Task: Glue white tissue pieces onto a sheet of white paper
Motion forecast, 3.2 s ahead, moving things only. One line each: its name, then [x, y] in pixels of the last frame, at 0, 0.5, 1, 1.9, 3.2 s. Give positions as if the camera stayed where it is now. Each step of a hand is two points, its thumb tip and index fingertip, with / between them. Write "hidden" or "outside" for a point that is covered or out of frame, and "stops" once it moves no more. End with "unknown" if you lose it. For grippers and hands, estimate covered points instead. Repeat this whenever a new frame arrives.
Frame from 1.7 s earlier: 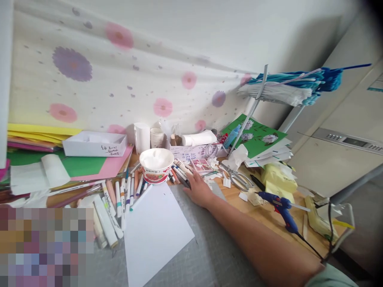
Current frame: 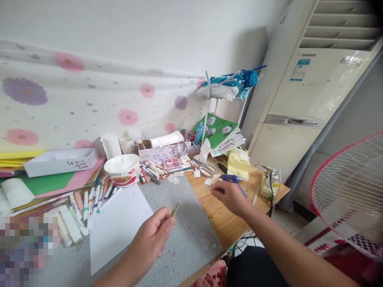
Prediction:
thin wooden pencil: [173, 213] [170, 217] [169, 217] outside outside
left hand: [179, 215]/[169, 231] [171, 217]/[173, 237] [172, 218]/[170, 236] outside unknown
right hand: [210, 195]/[210, 200] [224, 163]/[224, 162] [230, 172]/[231, 171] outside/[231, 265] outside

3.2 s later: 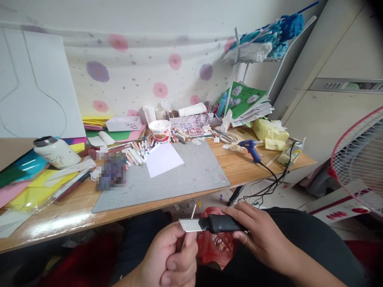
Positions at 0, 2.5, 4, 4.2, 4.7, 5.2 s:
thin wooden pencil: [191, 218] hidden [107, 190] [107, 190] [130, 179] [133, 181]
black utility knife: [220, 224] [228, 154] [240, 159] stops
printed plastic pack of art paper: hidden [18, 89] [151, 211] [151, 211] [165, 205] [167, 210]
brown kraft paper sheet: hidden outside [167, 127] [164, 126] [167, 139] [170, 140]
left hand: [191, 229]/[188, 246] outside [126, 203]/[132, 194] [127, 201]/[128, 197] [147, 193]/[146, 186] [149, 196]/[153, 185]
right hand: [231, 234]/[219, 211] [233, 158]/[230, 154] [189, 161]/[197, 151] [188, 163]/[193, 142] [190, 156]/[195, 153] [191, 158]/[198, 158]

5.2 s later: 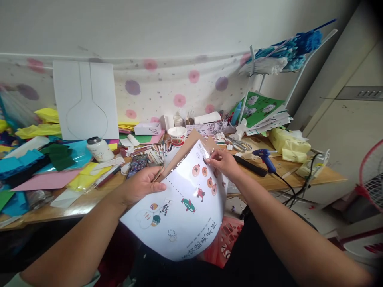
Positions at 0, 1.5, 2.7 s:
printed plastic pack of art paper: [182, 203] [188, 182] [174, 189]
brown kraft paper sheet: [189, 143] hidden [72, 145]
right hand: [204, 161]/[211, 161] [224, 154]/[228, 156] [230, 166]/[235, 166]

